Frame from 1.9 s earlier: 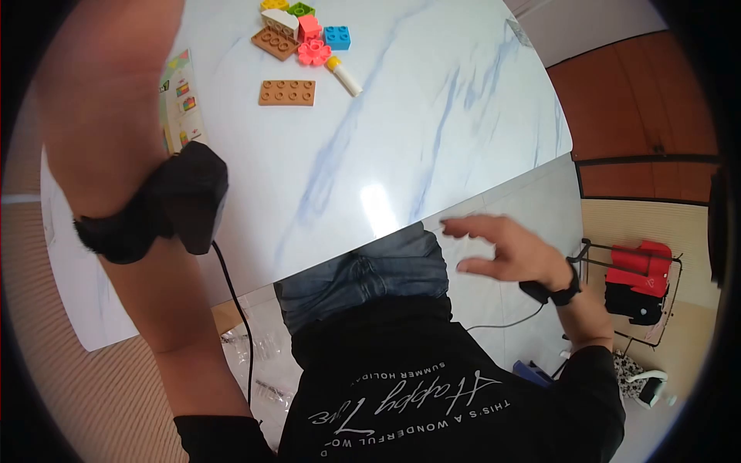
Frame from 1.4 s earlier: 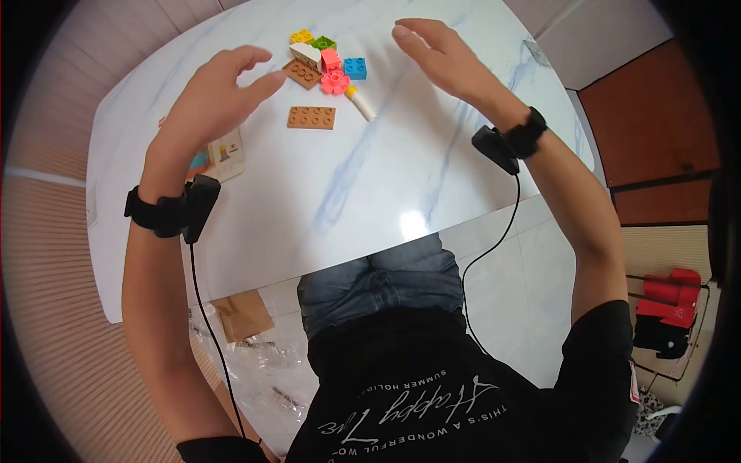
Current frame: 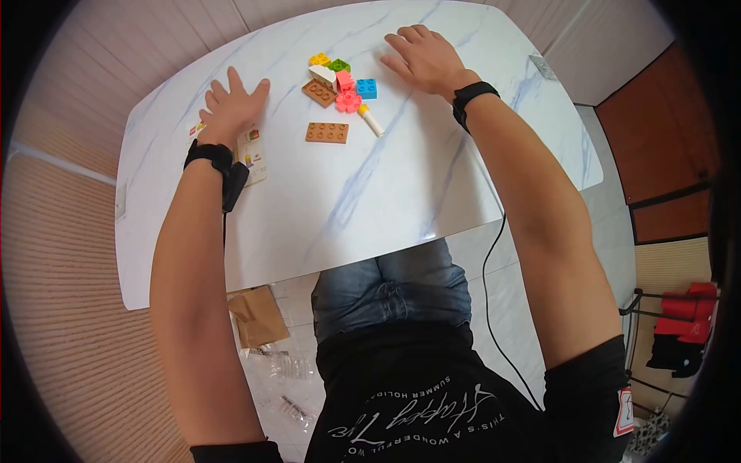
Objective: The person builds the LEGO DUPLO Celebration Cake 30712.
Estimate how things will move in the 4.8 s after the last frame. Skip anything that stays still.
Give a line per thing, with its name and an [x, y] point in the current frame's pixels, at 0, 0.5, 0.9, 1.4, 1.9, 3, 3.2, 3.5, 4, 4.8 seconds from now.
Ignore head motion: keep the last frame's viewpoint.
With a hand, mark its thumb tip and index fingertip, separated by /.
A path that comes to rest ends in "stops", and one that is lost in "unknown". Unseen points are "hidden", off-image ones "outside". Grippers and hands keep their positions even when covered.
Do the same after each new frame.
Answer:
brown 2x4 DUPLO plate: [326, 133] [326, 133] [326, 133] [326, 133] [326, 133] [299, 65] [294, 90] [287, 109] [299, 118] [301, 112]
green DUPLO brick: [339, 66] [339, 66] [339, 66] [339, 66] [339, 66] [339, 66] [339, 66] [339, 66] [336, 67] [298, 61]
right hand: [387, 56]/[390, 36] [390, 57]/[394, 39] [389, 61]/[391, 40] [383, 60]/[384, 38] [348, 92]/[337, 72] [300, 66]/[301, 59] [316, 31]/[316, 35] [345, 16]/[345, 22] [353, 65]/[331, 57] [312, 63]/[306, 51]

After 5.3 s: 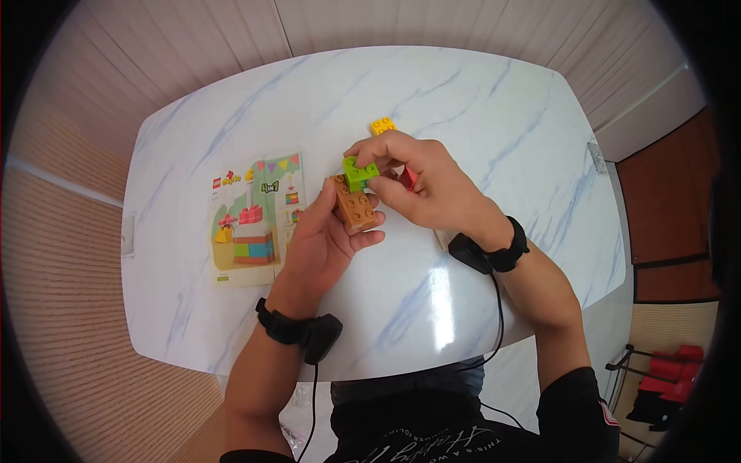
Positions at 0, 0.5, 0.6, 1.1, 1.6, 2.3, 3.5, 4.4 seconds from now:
green DUPLO brick: [360, 172] [350, 181] [346, 178] [344, 187] [337, 187] [338, 173] [345, 176] [337, 175]
blue DUPLO brick: [438, 184] [438, 184] [438, 184] [438, 184] [438, 184] [439, 180] [423, 141] [366, 182]
right hand: [380, 183]/[366, 164] [369, 195]/[357, 167] [368, 203]/[355, 160] [364, 215]/[336, 161] [364, 222]/[345, 160] [451, 190]/[441, 165] [440, 124]/[407, 106] [366, 206]/[375, 171]

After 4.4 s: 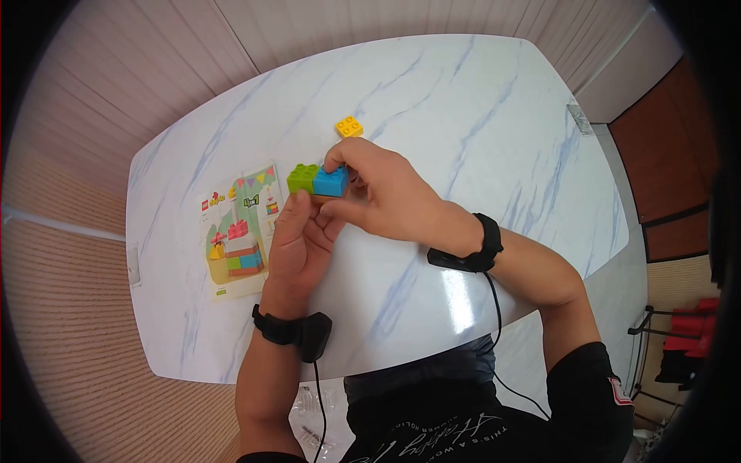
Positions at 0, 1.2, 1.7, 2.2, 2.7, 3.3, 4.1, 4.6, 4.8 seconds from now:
brown 2x4 DUPLO plate: [321, 198] [335, 211] [311, 199] [312, 201] [318, 214] [341, 241] [331, 225] [335, 220] [335, 221]
brown 2x4 DUPLO plate: [351, 176] [351, 176] [351, 176] [343, 173] [357, 163] [349, 198] [321, 185] stops
green DUPLO brick: [302, 179] [310, 192] [282, 189] [284, 188] [297, 185] [323, 204] [305, 194] stops
blue DUPLO brick: [330, 182] [339, 197] [311, 184] [312, 185] [322, 198] [353, 228] [335, 208] stops
left hand: [296, 189]/[317, 175] [317, 195]/[334, 178] [284, 190]/[307, 179] [285, 189]/[308, 178] [291, 189]/[318, 180] [322, 210]/[353, 194] [307, 191]/[332, 177] [312, 194]/[339, 181] [311, 194]/[338, 179]
right hand: [331, 205]/[334, 170] [340, 207]/[313, 156] [362, 175]/[346, 146] [361, 191]/[343, 174] [352, 136]/[343, 141] [329, 167]/[325, 179] [332, 231]/[309, 177] [333, 212]/[315, 175] [333, 211]/[316, 176]

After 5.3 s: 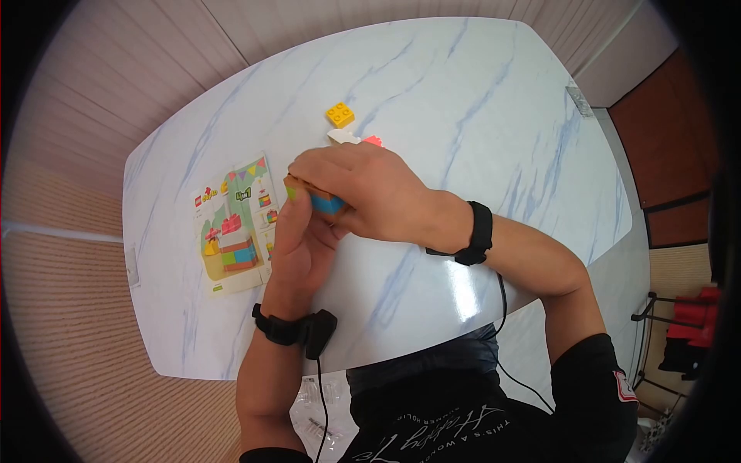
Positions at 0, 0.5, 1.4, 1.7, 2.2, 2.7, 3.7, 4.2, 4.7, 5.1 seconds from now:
brown 2x4 DUPLO plate: [325, 215] [296, 217] hidden hidden hidden hidden hidden hidden hidden hidden
brown 2x4 DUPLO plate: [310, 188] [285, 184] [293, 202] [297, 200] [300, 199] [301, 199] [314, 189] [318, 187] [312, 184] [310, 186]
blue DUPLO brick: [326, 204] [296, 207] hidden hidden [291, 218] [295, 220] [314, 215] [321, 213] [318, 207] [316, 207]
white curved DUPLO brick: [344, 137] [344, 137] [344, 137] [344, 137] [344, 137] [344, 137] [344, 137] [345, 143] [356, 179] [354, 185]
coral DUPLO brick with number 2: [373, 141] [373, 141] [373, 141] [373, 141] [374, 143] [379, 129] [389, 132] stops
left hand: [291, 185]/[320, 163] [262, 178]/[293, 160] [255, 180]/[298, 157] [262, 181]/[300, 157] [274, 190]/[303, 157] [281, 194]/[306, 157] [301, 186]/[305, 155] [307, 187]/[308, 158] [301, 181]/[306, 163] [297, 182]/[304, 165]
right hand: [328, 203]/[303, 176] [325, 224]/[293, 175] [378, 77]/[377, 67] [373, 139]/[369, 118] [385, 153]/[378, 139] [389, 140]/[381, 125] [385, 131]/[393, 123] [360, 151]/[365, 131] [356, 178]/[349, 154] [366, 200]/[346, 168]

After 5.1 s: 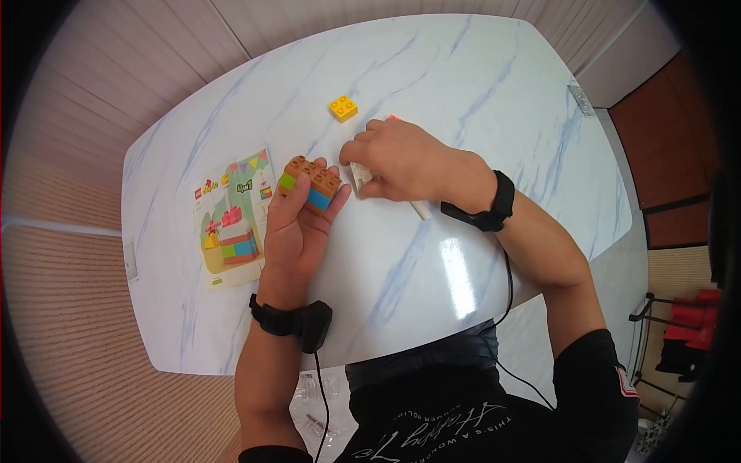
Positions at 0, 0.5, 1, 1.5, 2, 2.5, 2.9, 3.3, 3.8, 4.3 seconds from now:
brown 2x4 DUPLO plate: hidden hidden [312, 209] [313, 209] [306, 203] [307, 197] [309, 196] [314, 198] [329, 209] [332, 211]
brown 2x4 DUPLO plate: [313, 177] [310, 180] [306, 181] [306, 180] [303, 178] [307, 172] [313, 172] [317, 172] [326, 179] [328, 180]
green DUPLO brick: [287, 182] [288, 184] [282, 182] [283, 183] [279, 182] [291, 180] [298, 180] [304, 181] stops
blue DUPLO brick: [318, 199] [320, 199] [317, 198] [316, 198] [313, 193] [317, 187] [323, 188] [325, 188] [337, 199] [339, 200]
white curved DUPLO brick: [360, 175] [309, 161] [303, 166] [295, 165] [304, 163] [311, 159] [316, 159] [320, 159] [332, 168] [333, 170]
coral DUPLO brick with number 2: [394, 118] [394, 118] [394, 118] [394, 118] [394, 118] [394, 127] [384, 147] [364, 133] [343, 150] [344, 156]
left hand: [300, 173]/[307, 157] [298, 171]/[312, 150] [291, 172]/[304, 151] [287, 170]/[312, 150] [283, 170]/[303, 152] [286, 170]/[307, 151] [278, 167]/[312, 149] [282, 167]/[316, 151] [315, 174]/[330, 155] [316, 174]/[332, 157]
right hand: [368, 193]/[349, 161] [333, 174]/[314, 148] [334, 181]/[319, 155] [327, 209]/[298, 156] [383, 107]/[381, 83] [395, 131]/[391, 109] [381, 127]/[380, 107] [362, 130]/[365, 113] [341, 145]/[345, 141] [339, 144]/[343, 146]

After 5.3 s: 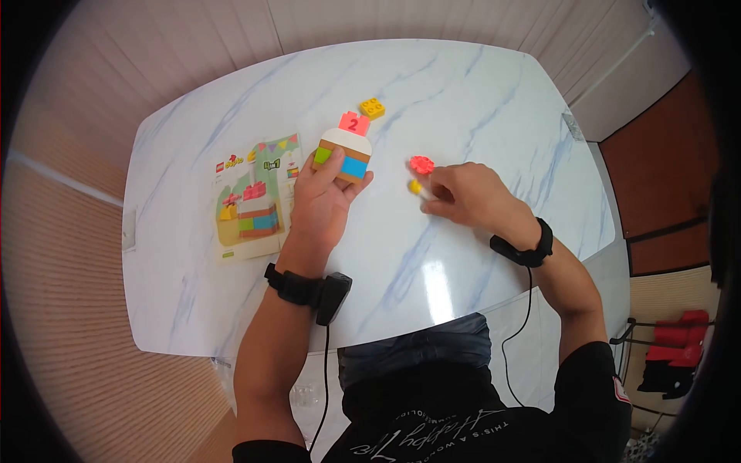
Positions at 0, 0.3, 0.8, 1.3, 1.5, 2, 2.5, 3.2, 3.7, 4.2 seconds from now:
brown 2x4 DUPLO plate: [346, 177] [344, 175] [352, 179] [361, 184] stops
brown 2x4 DUPLO plate: [345, 150] [343, 150] [348, 154] [356, 161] [361, 166] stops
green DUPLO brick: [323, 156] [320, 157] [328, 160] [334, 167] stops
blue DUPLO brick: [354, 167] [352, 165] [359, 168] [367, 175] [372, 178] [374, 179] [371, 180] stops
white curved DUPLO brick: [347, 140] [344, 139] [350, 143] [355, 151] [359, 155] [361, 156] [358, 158] stops
coral DUPLO brick with number 2: [354, 124] [348, 122] [355, 127] [361, 130] [367, 134] [368, 135] [366, 136] stops
white toy candle with yellow flame: [421, 192] [420, 215] [419, 106] [388, 69] [387, 73] [384, 76] [384, 81] [396, 76] stops
left hand: [333, 147]/[342, 133] [332, 146]/[338, 133] [339, 149]/[342, 135] [349, 157]/[349, 139] [356, 161]/[351, 140] stops
right hand: [433, 206]/[445, 195] [434, 219]/[442, 212] [419, 116]/[413, 113] [380, 78]/[384, 75] [375, 80]/[382, 70] [379, 82]/[379, 57] [384, 74]/[381, 67] [393, 68]/[393, 60] stops

